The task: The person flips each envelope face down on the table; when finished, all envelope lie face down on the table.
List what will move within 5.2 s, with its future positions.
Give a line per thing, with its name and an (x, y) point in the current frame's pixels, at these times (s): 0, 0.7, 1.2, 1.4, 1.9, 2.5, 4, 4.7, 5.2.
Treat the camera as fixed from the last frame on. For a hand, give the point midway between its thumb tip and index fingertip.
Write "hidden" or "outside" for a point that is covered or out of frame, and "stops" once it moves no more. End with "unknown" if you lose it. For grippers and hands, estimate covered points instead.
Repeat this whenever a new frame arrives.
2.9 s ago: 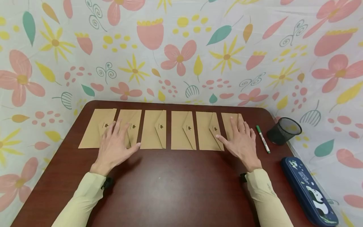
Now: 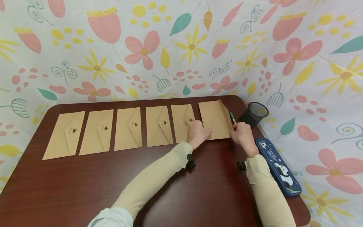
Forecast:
tan paper envelope: (215, 119) (218, 117) (216, 116) (216, 116) (219, 116) (222, 116) (214, 112) (218, 114) (214, 118)
left hand: (211, 132) (220, 128) (220, 128) (220, 128) (220, 128) (223, 125) (223, 127) (220, 129) (214, 130)
right hand: (239, 133) (240, 131) (236, 128) (234, 128) (234, 126) (236, 124) (224, 127) (230, 124) (230, 125)

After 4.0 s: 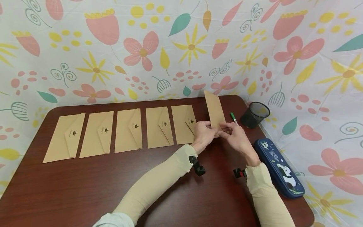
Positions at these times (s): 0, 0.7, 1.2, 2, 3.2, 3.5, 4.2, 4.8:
tan paper envelope: (215, 112) (218, 114) (214, 118) (217, 120) stops
left hand: (223, 127) (221, 129) (215, 131) (217, 134) (194, 126) (188, 127) (186, 129) (190, 129)
right hand: (225, 128) (231, 124) (231, 125) (235, 132) (207, 131) (202, 137) (209, 136) (211, 133)

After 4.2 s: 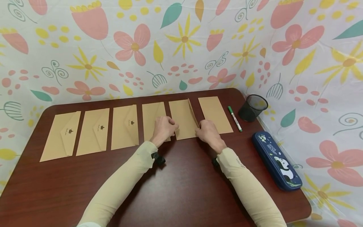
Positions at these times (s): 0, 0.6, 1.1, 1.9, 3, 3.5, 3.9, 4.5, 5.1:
tan paper envelope: (183, 119) (186, 115) (187, 115) (187, 114) (191, 112) (186, 110) (186, 110) (189, 111) (188, 111)
left hand: (182, 125) (186, 124) (189, 125) (191, 123) (194, 122) (200, 116) (197, 119) (191, 122) (189, 123)
right hand: (206, 131) (208, 128) (209, 129) (204, 124) (206, 120) (199, 120) (192, 125) (198, 122) (203, 120)

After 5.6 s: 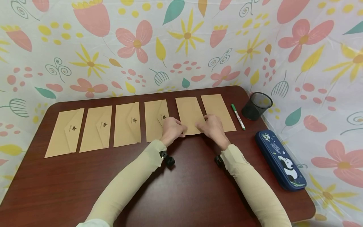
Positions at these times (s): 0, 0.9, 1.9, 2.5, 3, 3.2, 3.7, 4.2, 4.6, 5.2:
left hand: (190, 128) (188, 131) (174, 122) (159, 124) (154, 125) (154, 126) (155, 125) (157, 124) stops
right hand: (206, 120) (207, 126) (183, 125) (172, 133) (175, 134) (178, 133) (179, 131) (180, 129) (178, 123) (175, 122)

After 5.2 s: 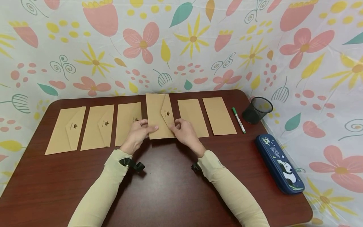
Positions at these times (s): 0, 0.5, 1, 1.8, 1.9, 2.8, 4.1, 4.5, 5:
left hand: (161, 124) (162, 126) (163, 126) (174, 119) (173, 119) (163, 124) (161, 127) (160, 131) (160, 133)
right hand: (178, 123) (178, 124) (179, 124) (173, 122) (171, 123) (166, 126) (177, 124) (179, 125) (179, 131)

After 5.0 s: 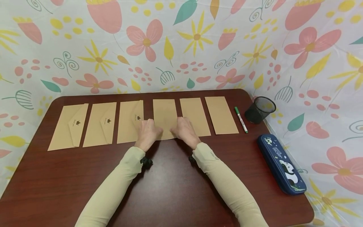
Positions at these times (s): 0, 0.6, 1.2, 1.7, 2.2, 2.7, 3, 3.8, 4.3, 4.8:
left hand: (162, 131) (162, 124) (139, 121) (132, 125) (126, 125) (124, 128) (125, 126) (129, 124) stops
right hand: (181, 130) (178, 123) (152, 129) (145, 135) (146, 135) (150, 134) (152, 133) (153, 131) (149, 124) (147, 124)

